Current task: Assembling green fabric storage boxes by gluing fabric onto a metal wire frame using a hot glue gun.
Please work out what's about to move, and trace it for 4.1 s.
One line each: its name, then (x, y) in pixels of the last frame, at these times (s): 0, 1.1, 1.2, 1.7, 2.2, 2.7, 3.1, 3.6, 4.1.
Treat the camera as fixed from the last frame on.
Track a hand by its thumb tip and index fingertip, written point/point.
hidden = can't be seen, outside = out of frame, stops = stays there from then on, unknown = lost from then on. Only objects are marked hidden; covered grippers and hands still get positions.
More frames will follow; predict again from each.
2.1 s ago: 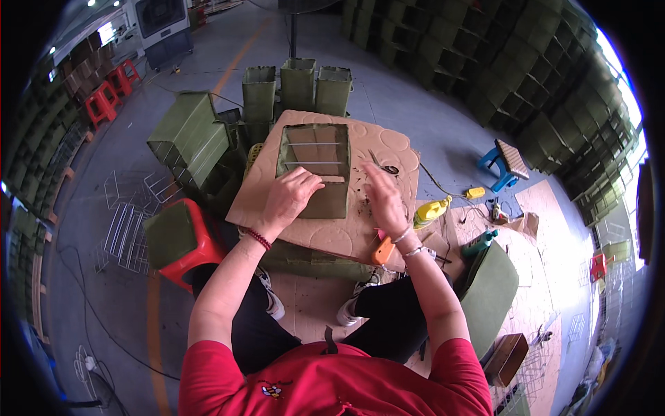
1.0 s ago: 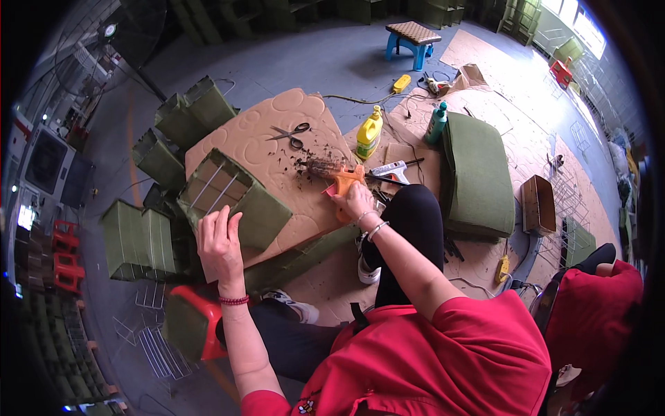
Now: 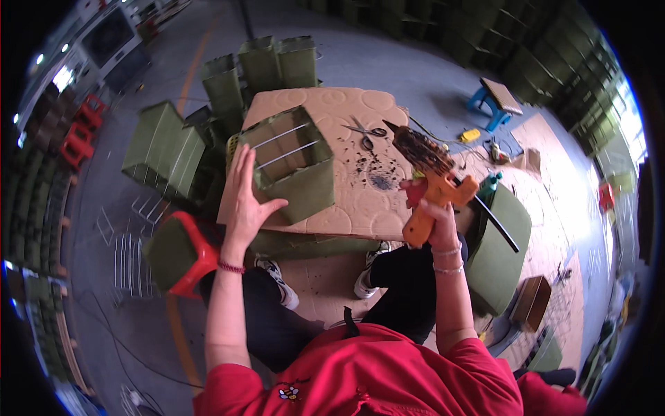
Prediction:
orange hot glue gun: (436, 182) (351, 238) (349, 240) (351, 238) (344, 238) (352, 235) (346, 238) (352, 233) (346, 238)
left hand: (288, 201)/(251, 147) (288, 198)/(270, 146) stops
right hand: (418, 206)/(414, 182) (328, 264)/(325, 250) (326, 264)/(324, 252) (327, 263)/(325, 251) (322, 264)/(320, 253) (328, 260)/(327, 250) (323, 263)/(322, 253) (328, 259)/(329, 249) (323, 263)/(323, 253)

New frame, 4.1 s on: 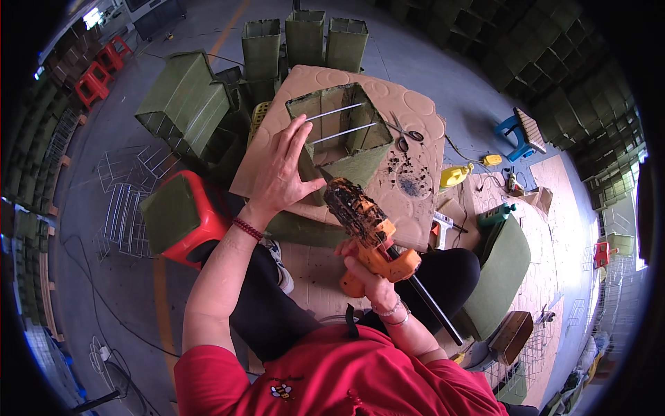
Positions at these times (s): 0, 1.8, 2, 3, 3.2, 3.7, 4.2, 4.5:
orange hot glue gun: (374, 239) (401, 227) (403, 226) (396, 228) (400, 228) (397, 227) (408, 224) (410, 223)
right hand: (345, 261)/(347, 251) (368, 246)/(372, 236) (372, 245)/(377, 233) (366, 246)/(370, 236) (368, 246)/(372, 237) (368, 246)/(372, 236) (376, 243)/(381, 231) (379, 241)/(385, 229)

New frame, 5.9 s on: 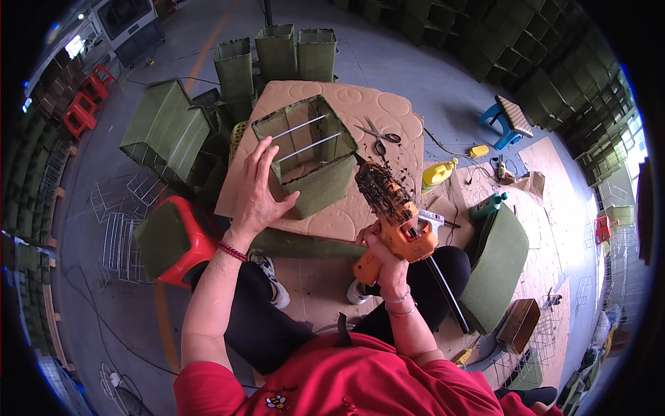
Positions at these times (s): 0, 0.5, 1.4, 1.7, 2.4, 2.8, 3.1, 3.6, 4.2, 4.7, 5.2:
green fabric box on wire frame: (306, 153) (306, 153) (307, 153) (307, 153) (307, 152) (310, 153) (310, 152) (311, 152) (321, 151) stops
orange hot glue gun: (399, 219) (403, 214) (405, 214) (396, 220) (385, 227) (363, 239) (362, 241) (375, 245) (405, 188) (391, 198) (391, 198)
right hand: (367, 239)/(373, 228) (373, 233)/(378, 220) (376, 233)/(380, 221) (368, 242)/(372, 229) (358, 246)/(362, 235) (336, 260)/(340, 252) (335, 262)/(338, 255) (351, 262)/(349, 247) (407, 180)/(398, 174) (396, 212)/(395, 219) (386, 238)/(385, 242)

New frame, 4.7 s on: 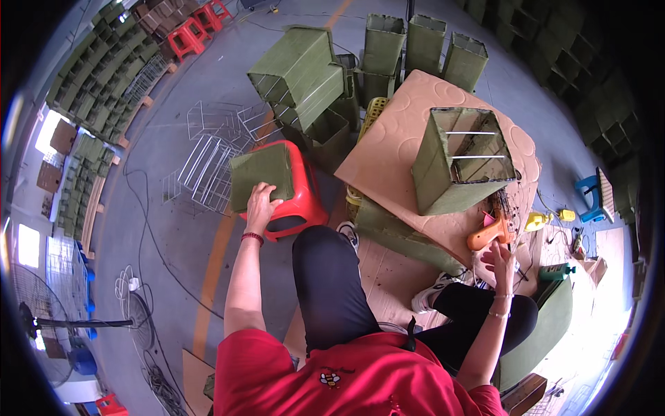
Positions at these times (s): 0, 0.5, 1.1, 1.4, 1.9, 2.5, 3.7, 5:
green fabric box on wire frame: (461, 160) (461, 160) (461, 160) (461, 160) (461, 160) (461, 160) (466, 147) (438, 157)
green mesh fabric sheet: (261, 176) (259, 179) (258, 180) (259, 180) (239, 174) (176, 206) (421, 176) (447, 123)
left hand: (280, 202)/(274, 188) (275, 201)/(273, 195) (279, 203)/(273, 195) (271, 196)/(268, 195) (224, 185)/(229, 181) (164, 224)/(164, 215) (340, 137)/(371, 125) (340, 95)/(363, 80)
right hand: (495, 243)/(489, 249) (479, 263)/(476, 266) (470, 269)/(468, 270) (471, 271)/(469, 272) (333, 228)/(325, 215) (266, 211)/(265, 194) (513, 174)/(494, 171) (523, 186)/(502, 173)

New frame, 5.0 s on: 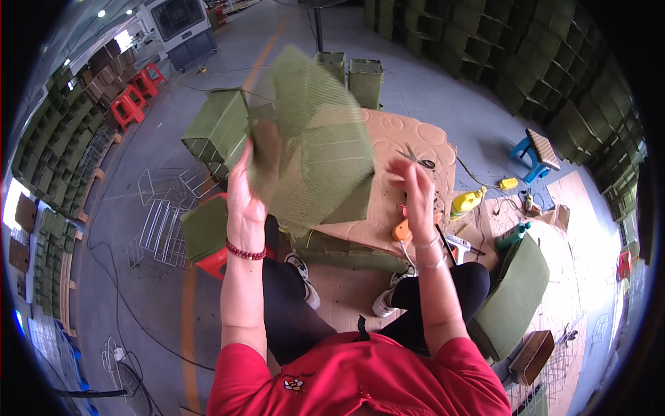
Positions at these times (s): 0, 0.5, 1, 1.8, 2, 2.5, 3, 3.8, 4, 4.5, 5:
green mesh fabric sheet: (310, 140) (331, 125) (330, 149) (335, 151) (335, 152) stops
left hand: (240, 143)/(254, 128) (264, 107)/(296, 114) (295, 134)/(294, 143) (299, 136)/(297, 140) (300, 137)/(298, 142) (301, 140)/(299, 145) (300, 140)/(297, 147) (300, 140)/(298, 146) (300, 141)/(299, 145) (300, 141)/(298, 145) (305, 139)/(304, 118)
right hand: (411, 167)/(393, 164) (374, 113)/(367, 116) (369, 131)/(373, 143) (372, 142)/(374, 153) (374, 141)/(374, 154) (376, 141)/(377, 157) (375, 140)/(374, 155) (367, 127)/(370, 138) (367, 129)/(371, 137) (362, 135)/(353, 123) (360, 150)/(354, 134)

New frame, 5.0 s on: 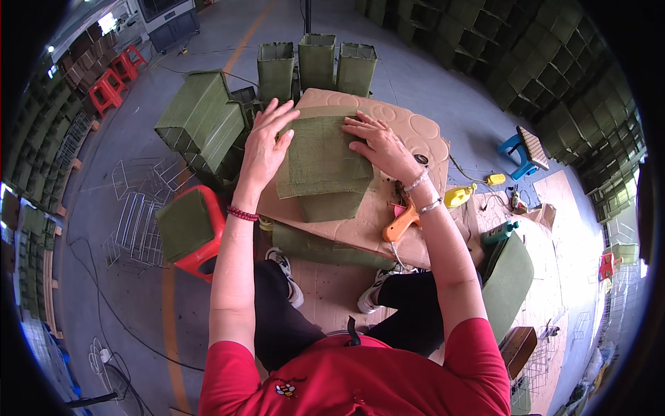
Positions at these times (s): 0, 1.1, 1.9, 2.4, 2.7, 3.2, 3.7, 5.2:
right hand: (352, 144)/(345, 126) (369, 188)/(369, 194) (335, 208)/(327, 191) (349, 203)/(357, 194) (379, 177)/(370, 187) (378, 184)/(381, 167) (323, 212)/(342, 158) (345, 210)/(367, 186)

